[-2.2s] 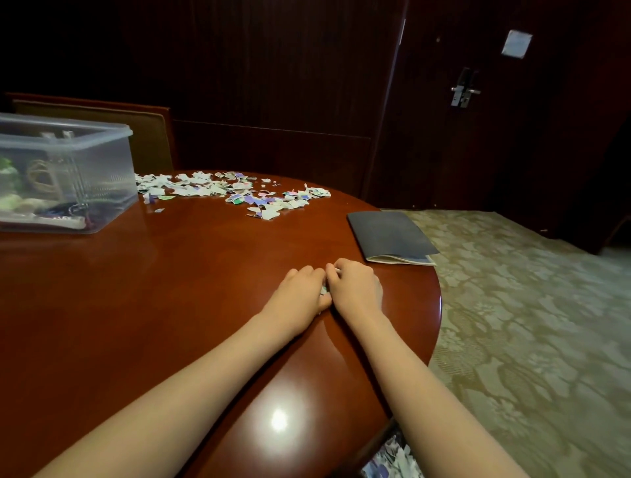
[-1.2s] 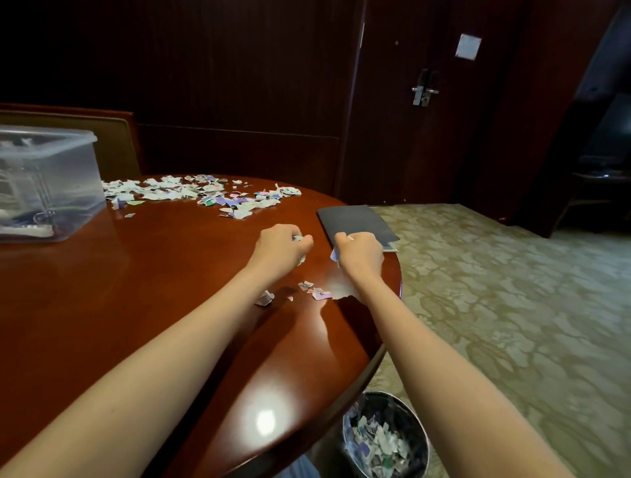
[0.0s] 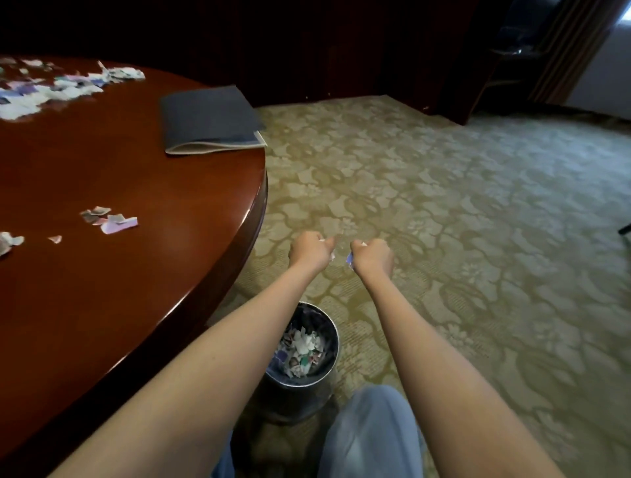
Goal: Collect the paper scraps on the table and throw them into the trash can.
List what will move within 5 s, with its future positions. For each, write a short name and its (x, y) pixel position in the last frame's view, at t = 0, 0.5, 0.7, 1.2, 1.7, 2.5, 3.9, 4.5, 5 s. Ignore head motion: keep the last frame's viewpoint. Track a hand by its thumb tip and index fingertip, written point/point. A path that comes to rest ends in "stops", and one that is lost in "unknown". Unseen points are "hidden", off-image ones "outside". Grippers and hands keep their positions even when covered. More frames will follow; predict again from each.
handful of paper scraps: (326, 248) (300, 311) (296, 319) (288, 344) (288, 344) (288, 344) hidden hidden hidden
handful of paper scraps: (351, 257) (322, 315) (316, 325) (306, 347) (306, 347) (306, 347) hidden hidden hidden
left hand: (328, 242)/(328, 256) (304, 292)/(294, 304) (299, 301)/(300, 314) (290, 300)/(285, 313) (289, 301)/(287, 307) (319, 182)/(315, 193) (1, 83)/(12, 84) (50, 93)/(36, 86) (46, 94)/(25, 76)
right hand: (358, 245)/(353, 257) (333, 295)/(331, 307) (326, 300)/(324, 314) (313, 305)/(315, 322) (320, 308)/(324, 315) (345, 209)/(345, 213) (79, 82)/(75, 75) (131, 87)/(166, 80) (94, 54)/(101, 45)

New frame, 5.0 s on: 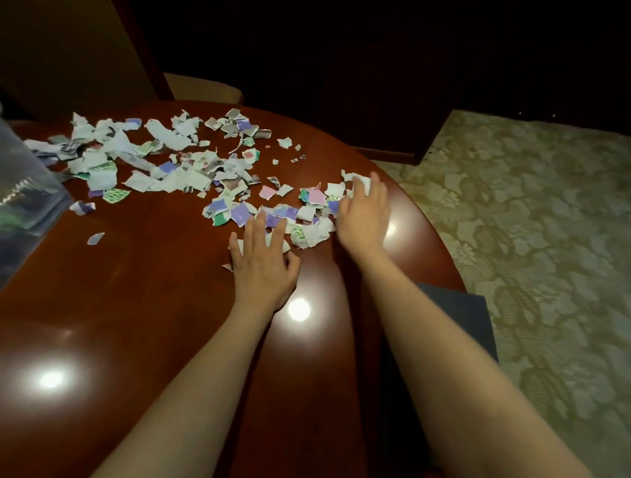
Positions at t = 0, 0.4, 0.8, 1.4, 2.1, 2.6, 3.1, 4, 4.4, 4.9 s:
bunch of white and purple paper scraps: (271, 229) (263, 230) (260, 249) (217, 397) outside outside outside outside outside outside
bunch of white and pink paper scraps: (340, 195) (318, 208) (300, 248) (271, 394) outside outside outside outside outside outside
left hand: (291, 250)/(281, 217) (292, 247)/(283, 210) (288, 273)/(282, 244) (246, 465)/(255, 392) outside/(228, 446) outside/(263, 398) outside (300, 432)/outside outside outside
right hand: (349, 195)/(358, 175) (325, 188)/(327, 175) (298, 254)/(297, 227) (268, 409)/(269, 359) outside (303, 477)/(312, 464) outside (418, 477)/outside outside outside

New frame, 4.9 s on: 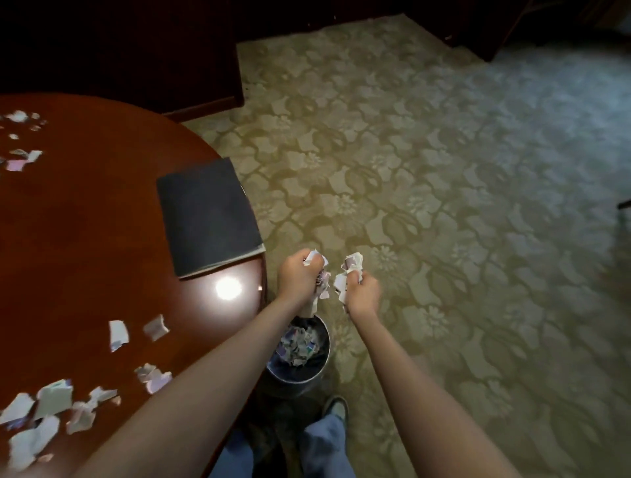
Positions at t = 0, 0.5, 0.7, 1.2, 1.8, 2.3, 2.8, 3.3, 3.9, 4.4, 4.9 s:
bunch of white and purple paper scraps: (317, 279) (311, 317) (307, 326) (296, 337) (298, 339) (298, 339) (298, 339) hidden hidden hidden hidden
bunch of white and pink paper scraps: (348, 276) (330, 320) (322, 332) (312, 333) (312, 337) (312, 337) (312, 337) hidden hidden hidden hidden
left hand: (316, 255)/(315, 270) (304, 302)/(304, 310) (299, 316)/(300, 321) (287, 325)/(284, 329) (284, 328)/(283, 333) (309, 291)/(308, 296) (297, 189)/(305, 197) (140, 117)/(156, 129) outside outside outside
right hand: (356, 272)/(348, 281) (335, 317)/(334, 326) (326, 331)/(325, 339) (311, 333)/(309, 343) (314, 338)/(312, 342) (333, 304)/(331, 312) (330, 211)/(327, 217) (222, 129)/(219, 145) (25, 126)/(34, 142) outside/(16, 166) outside

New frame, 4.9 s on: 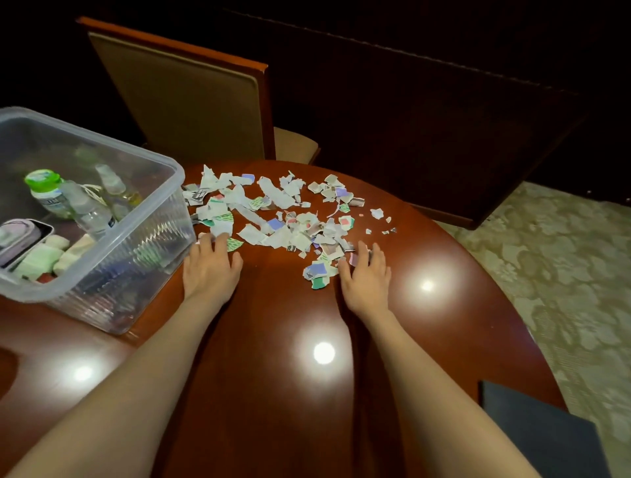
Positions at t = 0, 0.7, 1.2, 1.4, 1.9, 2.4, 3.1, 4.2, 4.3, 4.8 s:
bunch of white and green paper scraps: (222, 243) (266, 285) (290, 402) (297, 472) outside outside outside outside outside outside
bunch of white and blue paper scraps: (321, 270) (301, 295) (310, 424) outside outside outside outside outside outside outside
left hand: (236, 248)/(222, 230) (283, 303)/(277, 271) (290, 456)/(292, 379) outside/(299, 435) outside/(322, 455) outside outside outside outside outside
right hand: (344, 256)/(362, 239) (297, 302)/(300, 274) (307, 460)/(305, 426) outside outside outside outside outside outside outside

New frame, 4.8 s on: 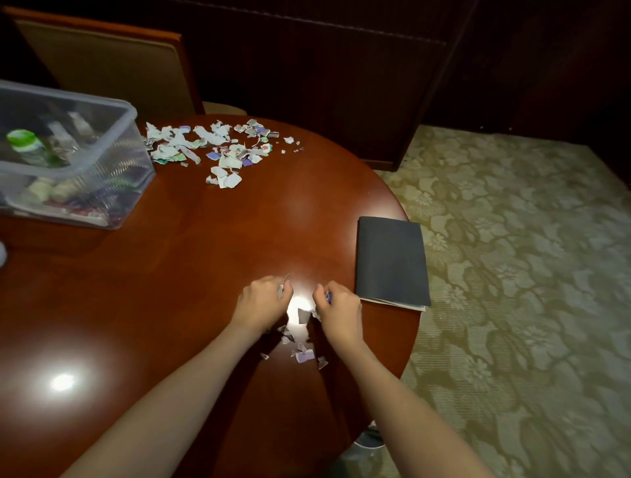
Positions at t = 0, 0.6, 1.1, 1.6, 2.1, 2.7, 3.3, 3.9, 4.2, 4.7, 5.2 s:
bunch of white and green paper scraps: (281, 296) (299, 284) (374, 296) (452, 351) (421, 386) (390, 383) (374, 386) (360, 406) stops
bunch of white and blue paper scraps: (321, 304) (344, 298) (407, 317) (464, 374) (440, 408) (406, 403) (387, 405) (372, 413) stops
left hand: (286, 276)/(281, 293) (308, 259)/(302, 283) (391, 275)/(387, 300) (473, 341)/(462, 363) (433, 373)/(428, 395) (399, 372)/(395, 389) (380, 375)/(378, 390) (371, 387)/(362, 390) (380, 387)/(377, 392) (420, 395)/(422, 392) (470, 367)/(469, 361)
right hand: (321, 286)/(327, 306) (347, 279)/(354, 302) (422, 302)/(429, 327) (482, 366)/(485, 388) (454, 406)/(453, 426) (417, 402)/(412, 415) (398, 404)/(396, 415) (395, 401)/(391, 413) (406, 405)/(398, 417) (439, 413)/(434, 425) (489, 397)/(486, 395)

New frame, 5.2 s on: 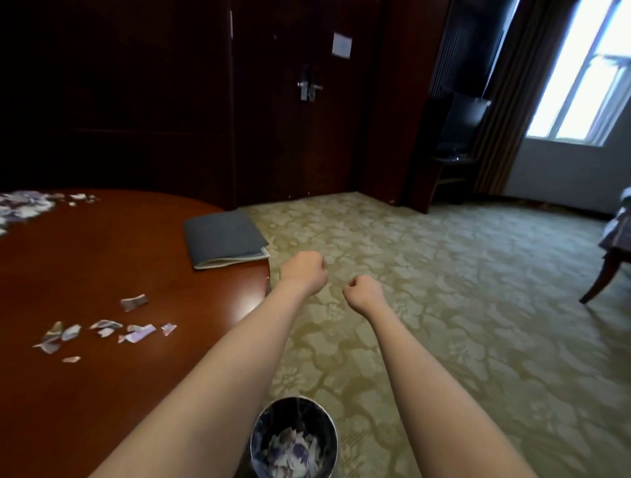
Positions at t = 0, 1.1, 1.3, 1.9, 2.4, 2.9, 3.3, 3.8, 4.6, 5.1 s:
left hand: (318, 263)/(319, 268) outside/(4, 257) outside outside outside outside outside outside outside outside
right hand: (348, 287)/(350, 294) (111, 267)/(115, 255) (70, 267)/(75, 255) outside outside outside outside outside outside outside

